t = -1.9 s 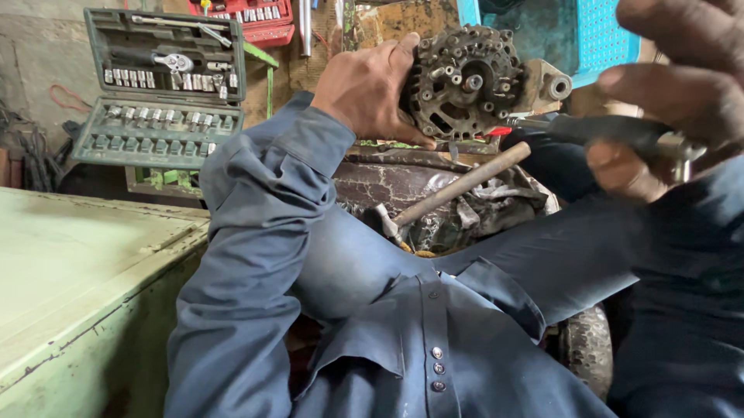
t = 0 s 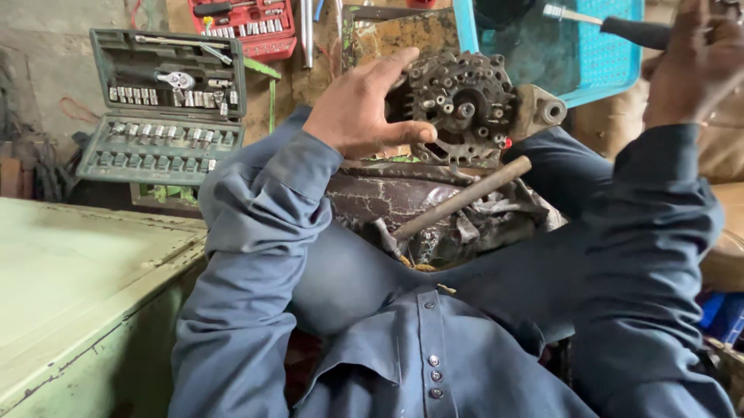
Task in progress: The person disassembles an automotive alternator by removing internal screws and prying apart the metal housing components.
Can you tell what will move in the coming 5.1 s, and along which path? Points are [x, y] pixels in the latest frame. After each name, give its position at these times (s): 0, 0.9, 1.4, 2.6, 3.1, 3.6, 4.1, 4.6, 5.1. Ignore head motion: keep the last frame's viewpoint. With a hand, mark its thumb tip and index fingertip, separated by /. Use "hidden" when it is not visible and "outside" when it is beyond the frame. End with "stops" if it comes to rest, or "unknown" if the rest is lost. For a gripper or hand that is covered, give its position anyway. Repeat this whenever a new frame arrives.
metal automotive alternator: [463, 109] [461, 98] [472, 97] [465, 83] [462, 87] [462, 86] [461, 86] [462, 81] [459, 80]
dark strip of sandpaper: hidden hidden hidden [494, 160] [518, 146] [471, 114] [465, 116] hidden hidden
left hand: [429, 140]/[408, 46] [368, 14]/[354, 36] [428, 149]/[428, 39] [448, 184]/[421, 42] [450, 167]/[419, 42] [449, 166]/[420, 40] [451, 163]/[421, 41] stops
right hand: outside/[696, 24] [459, 170]/[470, 173] [459, 198]/[455, 187] [501, 113]/[505, 94] [523, 112]/[507, 101] [467, 122]/[478, 110] [466, 119]/[476, 113] [466, 107]/[480, 107] [465, 106]/[481, 108]

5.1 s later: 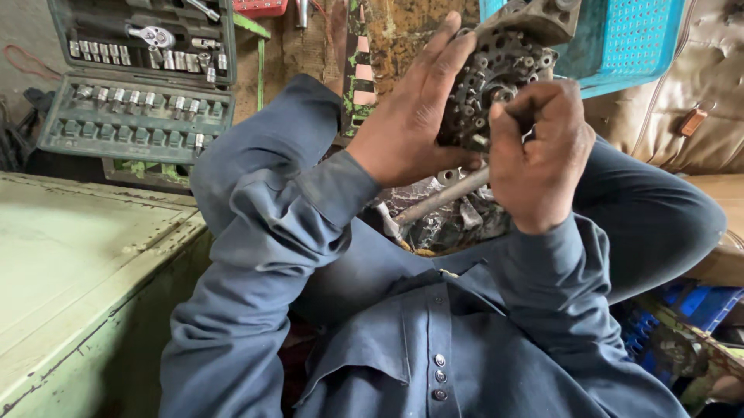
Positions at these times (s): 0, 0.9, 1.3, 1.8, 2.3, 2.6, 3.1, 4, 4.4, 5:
metal automotive alternator: [498, 84] [498, 92] [499, 94] [504, 99] [503, 94] [505, 94] [503, 100] [507, 91] stops
dark strip of sandpaper: hidden hidden hidden hidden hidden hidden [560, 163] [520, 107] [527, 126] [537, 156]
right hand: [501, 114]/[521, 120] [502, 113]/[524, 122] [498, 111]/[522, 121] [501, 113]/[523, 122] [500, 119]/[525, 125] [497, 120]/[520, 122] [562, 144]/[584, 118] [502, 118]/[512, 112] stops

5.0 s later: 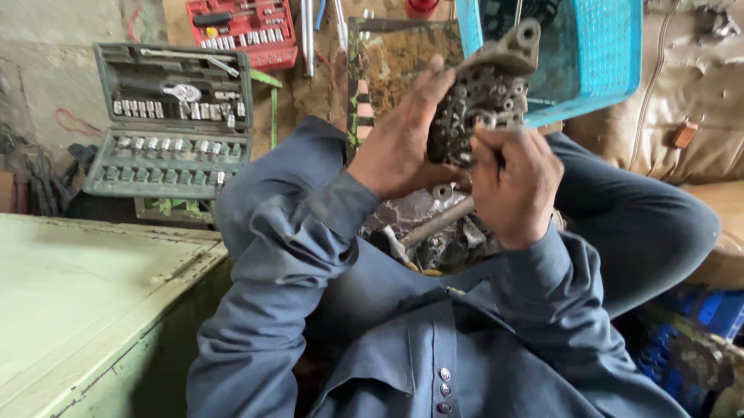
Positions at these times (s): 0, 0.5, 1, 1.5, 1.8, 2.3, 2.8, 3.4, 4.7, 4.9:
dark strip of sandpaper: [512, 165] [522, 184] [496, 147] [495, 146] [492, 142] [493, 142] [490, 143] [494, 144] [532, 191] [525, 194]
left hand: [463, 182]/[448, 70] [466, 184]/[448, 71] [463, 183]/[449, 70] [461, 183]/[446, 70] [463, 179]/[447, 68] [459, 182]/[447, 72] [460, 175]/[446, 68] [459, 178]/[447, 69] [521, 241]/[510, 184] [515, 229]/[517, 182]
right hand: [477, 133]/[481, 129] [531, 158]/[531, 144] [477, 146]/[483, 135] [471, 140]/[485, 136] [469, 139]/[485, 135] [471, 138]/[487, 137] [468, 138]/[487, 135] [473, 144]/[486, 139] [549, 180]/[557, 157] [541, 187]/[552, 165]

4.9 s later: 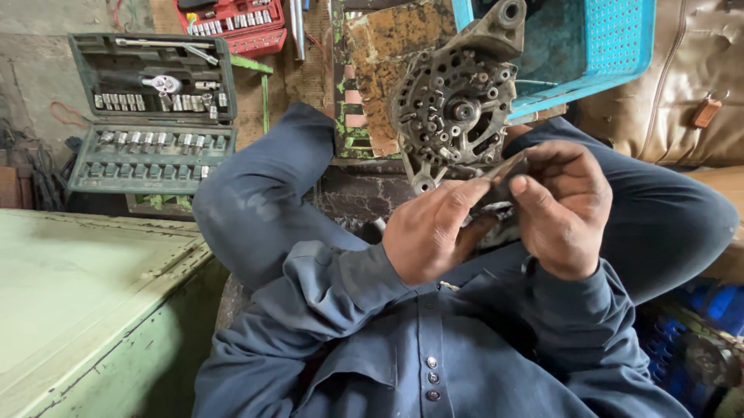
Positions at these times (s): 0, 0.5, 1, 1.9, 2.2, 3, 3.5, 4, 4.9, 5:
dark strip of sandpaper: [502, 189] [483, 186] [478, 188] [477, 190] [476, 195] [515, 133] [515, 113] [510, 107] [510, 104] [518, 99]
left hand: [492, 227]/[489, 178] [475, 215]/[477, 163] [466, 209]/[469, 159] [475, 211]/[470, 165] [471, 208]/[461, 164] [449, 178]/[375, 90] [455, 187]/[381, 88] [437, 169]/[384, 90] [433, 161]/[382, 86] [436, 167]/[386, 89]
right hand: [520, 182]/[533, 157] [485, 201]/[494, 164] [491, 192]/[493, 166] [506, 203]/[488, 196] [491, 201]/[487, 181] [522, 129]/[520, 108] [499, 100]/[505, 99] [491, 91]/[501, 92] [493, 86]/[505, 87] [498, 76]/[508, 79]

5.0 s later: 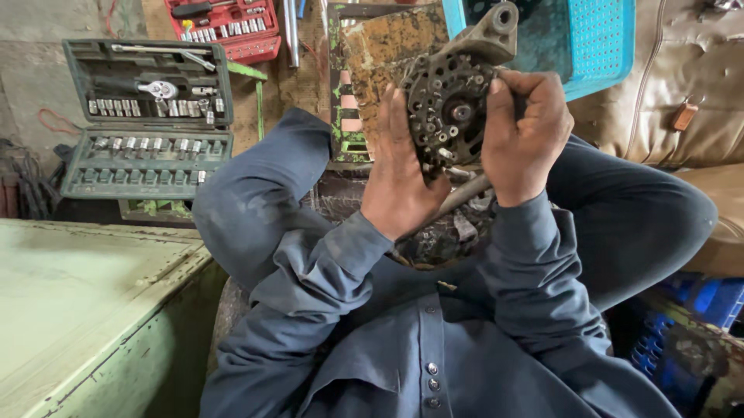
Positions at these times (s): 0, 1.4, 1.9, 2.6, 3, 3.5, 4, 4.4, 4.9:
dark strip of sandpaper: [517, 102] [515, 95] [517, 95] [514, 101] [516, 93] [515, 97] [518, 101] [539, 121] [485, 163]
left hand: [438, 170]/[390, 94] [437, 165]/[388, 89] [440, 165]/[393, 90] [440, 164]/[392, 88] [442, 161]/[391, 87] [436, 159]/[392, 84] [442, 161]/[392, 87] [445, 167]/[394, 85] [451, 162]/[395, 87]
right hand: [498, 80]/[507, 83] [502, 89]/[513, 89] [497, 89]/[510, 84] [493, 89]/[506, 85] [496, 89]/[507, 90] [497, 86]/[511, 87] [496, 88]/[509, 92] [552, 110]/[557, 104] [465, 151]/[472, 142]

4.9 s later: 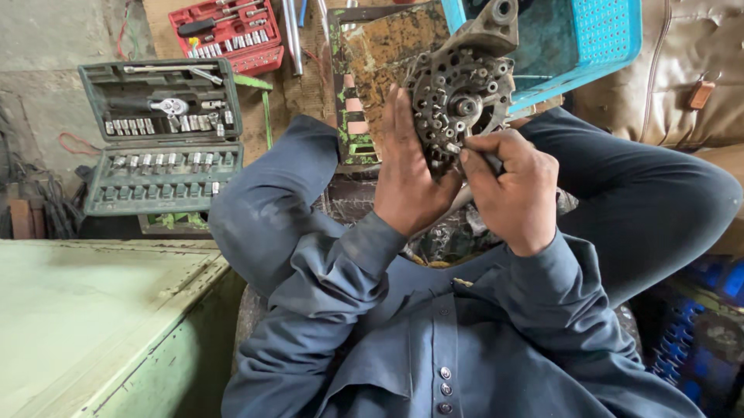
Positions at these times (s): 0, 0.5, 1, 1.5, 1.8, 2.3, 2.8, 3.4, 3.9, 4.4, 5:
left hand: [456, 161]/[394, 92] [457, 160]/[392, 93] [447, 155]/[393, 89] [455, 156]/[396, 92] [455, 156]/[395, 91] [451, 156]/[396, 94] [461, 160]/[396, 97] [454, 156]/[396, 90] [455, 160]/[394, 94] [462, 157]/[400, 93] [455, 158]/[416, 99]

